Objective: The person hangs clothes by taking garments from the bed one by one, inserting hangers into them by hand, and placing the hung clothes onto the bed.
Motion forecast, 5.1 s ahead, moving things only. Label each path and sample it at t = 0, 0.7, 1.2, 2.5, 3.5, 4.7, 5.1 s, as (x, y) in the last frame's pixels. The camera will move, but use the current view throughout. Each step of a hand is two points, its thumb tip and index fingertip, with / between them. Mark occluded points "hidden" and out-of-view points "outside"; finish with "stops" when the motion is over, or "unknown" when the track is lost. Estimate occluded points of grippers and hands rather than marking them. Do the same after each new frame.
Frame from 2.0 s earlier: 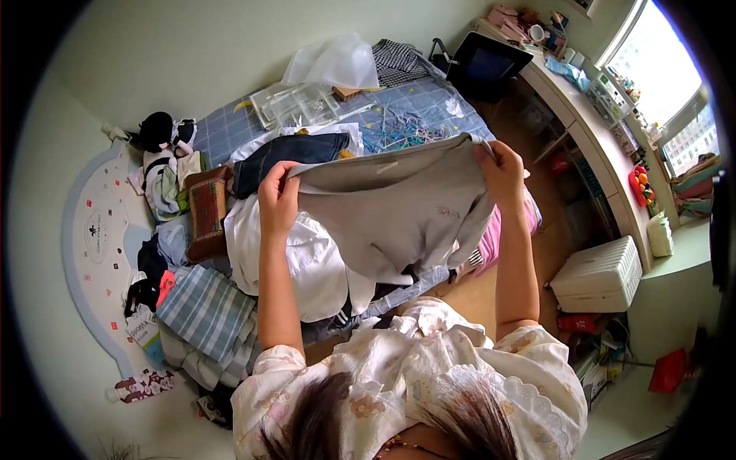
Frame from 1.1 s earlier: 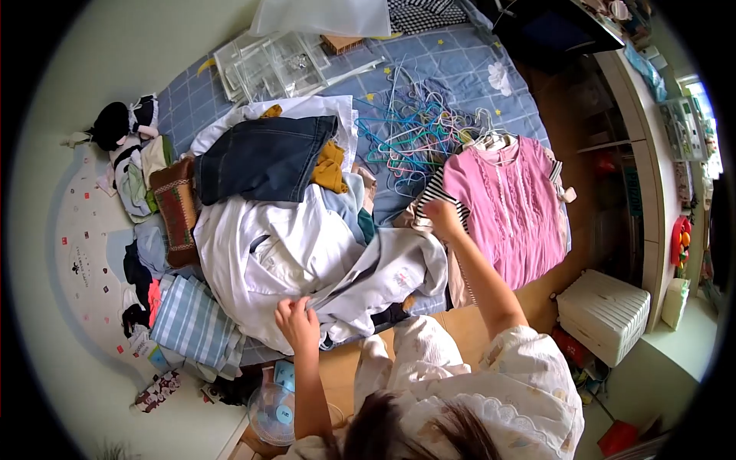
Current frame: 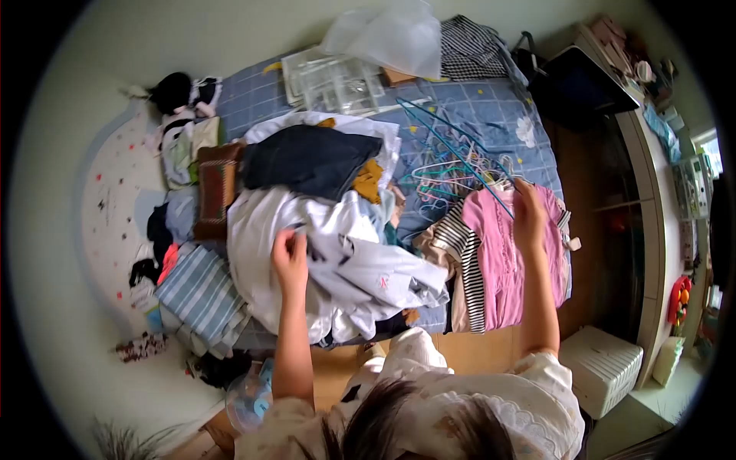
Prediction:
grey T-shirt: (366, 274) (303, 429) outside outside outside outside outside
blue hanger: (462, 149) (371, 452) outside outside outside outside outside
left hand: (301, 234)/(297, 237) (243, 399)/(229, 395) outside outside outside outside outside
right hand: (517, 197)/(515, 180) outside outside outside outside outside outside

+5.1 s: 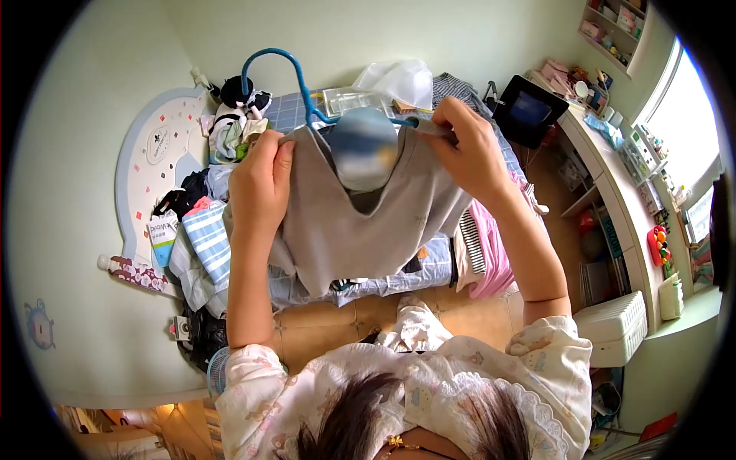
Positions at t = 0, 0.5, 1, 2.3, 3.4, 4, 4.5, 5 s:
grey T-shirt: (362, 228) (372, 206) (364, 207) (540, 241) (496, 206) stops
blue hanger: (322, 121) (363, 99) (371, 107) (538, 175) (488, 168) stops
left hand: (287, 142)/(282, 144) (270, 148)/(262, 152) (278, 138)/(268, 139) (530, 197)/(525, 195) (478, 162)/(480, 144) (440, 244)/(437, 218) (372, 254)/(362, 237) (306, 213)/(299, 197)
right hand: (435, 135)/(445, 124) (451, 118)/(465, 113) (518, 99)/(520, 87) (621, 210)/(622, 208) (509, 164)/(513, 155) (502, 215)/(499, 212) (434, 223)/(430, 225) (363, 202)/(358, 205)

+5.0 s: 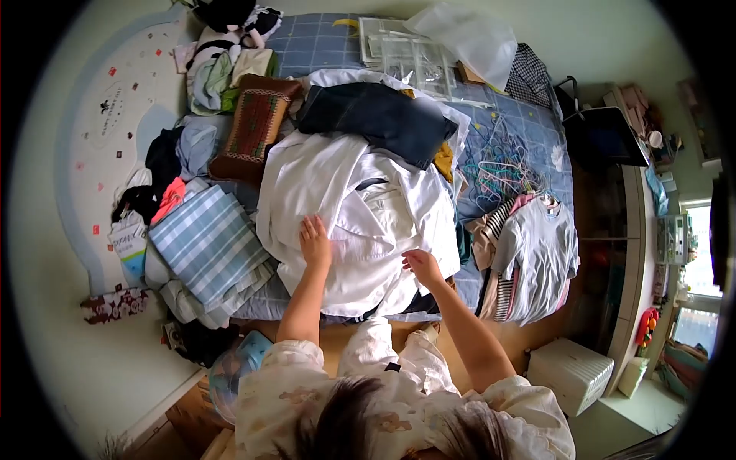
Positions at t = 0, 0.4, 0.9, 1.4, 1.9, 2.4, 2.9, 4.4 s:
white martial arts top with black collar: (357, 224) (342, 219) (361, 236) (383, 267) (402, 273) (443, 348) (454, 398) (438, 225)
left hand: (323, 237)/(315, 215) (362, 274)/(362, 271) (388, 309)/(381, 296) (414, 232)/(393, 218) (386, 252)/(392, 252) (404, 366)/(421, 365) (336, 411)/(341, 406) (420, 207)/(402, 184)
right hand: (409, 256)/(402, 256) (407, 224)/(396, 227) (421, 280)/(418, 269) (421, 343)/(419, 327) (462, 285)/(461, 273) (447, 281)/(432, 269) (559, 359)/(570, 354) (509, 197)/(509, 194)

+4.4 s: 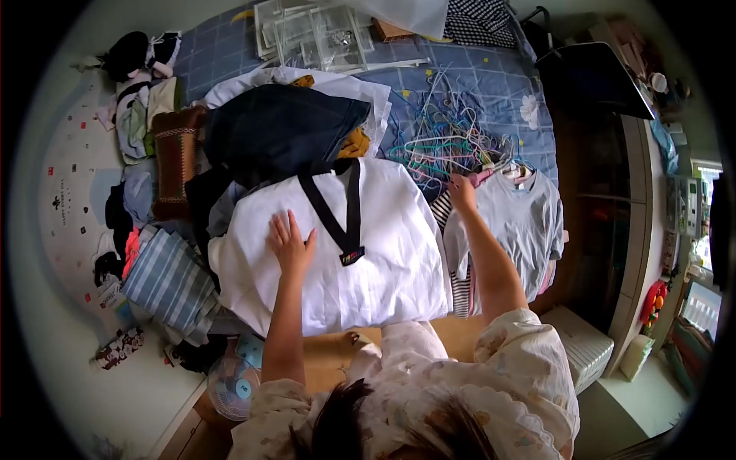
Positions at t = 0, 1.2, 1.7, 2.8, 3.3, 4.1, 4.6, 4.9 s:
white martial arts top with black collar: (339, 247) (329, 238) (333, 244) (325, 262) (327, 319) outside outside outside
white hanger: (443, 155) (463, 146) (499, 137) (390, 166) (352, 248) outside outside outside
left hand: (314, 232)/(288, 211) (290, 190)/(286, 189) (292, 199)/(289, 199) (285, 205)/(284, 215) (326, 299)/(308, 295) outside outside outside
right hand: (448, 184)/(450, 180) (465, 127)/(463, 130) (482, 144)/(481, 147) (445, 160)/(437, 148) (380, 252)/(377, 247) outside/(336, 458) outside unknown

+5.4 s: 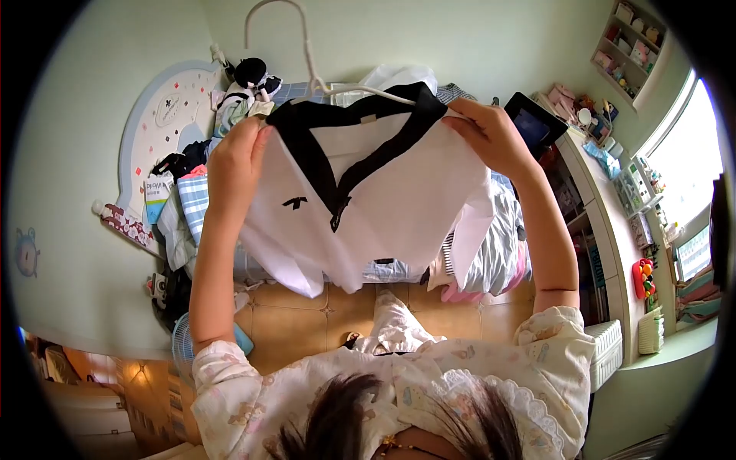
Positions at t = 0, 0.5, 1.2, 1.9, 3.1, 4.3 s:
white martial arts top with black collar: (357, 201) (374, 209) (394, 215) (496, 214) (528, 312) (477, 228)
white hanger: (328, 92) (379, 87) (408, 92) (533, 132) (544, 287) (478, 178)
left hand: (268, 127)/(255, 130) (319, 135)/(325, 103) (330, 106)/(309, 111) (456, 106)/(437, 125) (537, 298)/(534, 296) (451, 217)/(448, 200)
right hand: (448, 121)/(448, 114) (474, 133)/(470, 117) (517, 155)/(516, 142) (611, 194)/(612, 185) (613, 303)/(614, 298) (505, 212)/(505, 205)

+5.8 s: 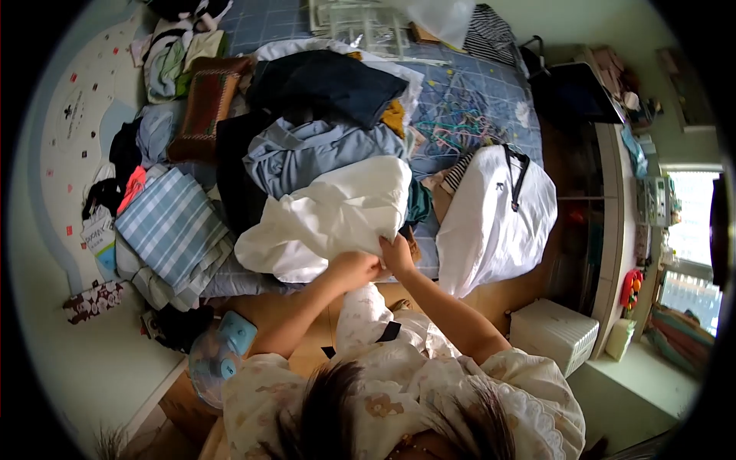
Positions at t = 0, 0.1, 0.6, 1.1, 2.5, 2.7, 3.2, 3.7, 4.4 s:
white trousers: (328, 219) (336, 225) (437, 296) (559, 338) (349, 189) (346, 197) stops
pale lavender hanger: hidden hidden hidden hidden hidden hidden (445, 141) (456, 145) (436, 116)
left hand: (377, 267)/(374, 268) (385, 243)/(387, 236) (502, 288)/(514, 282) (598, 408)/(618, 413) (306, 101)/(303, 122) (332, 185)/(325, 190) (334, 149)/(326, 147) (306, 123)/(300, 125) (393, 133)/(380, 124)
right hand: (379, 238)/(380, 236) (391, 256)/(392, 252) (522, 323)/(524, 314) (611, 347)/(634, 342) (449, 133)/(441, 126) (446, 172)/(442, 172) (450, 159)/(452, 149) (475, 151)/(474, 151) (476, 125)/(471, 127)

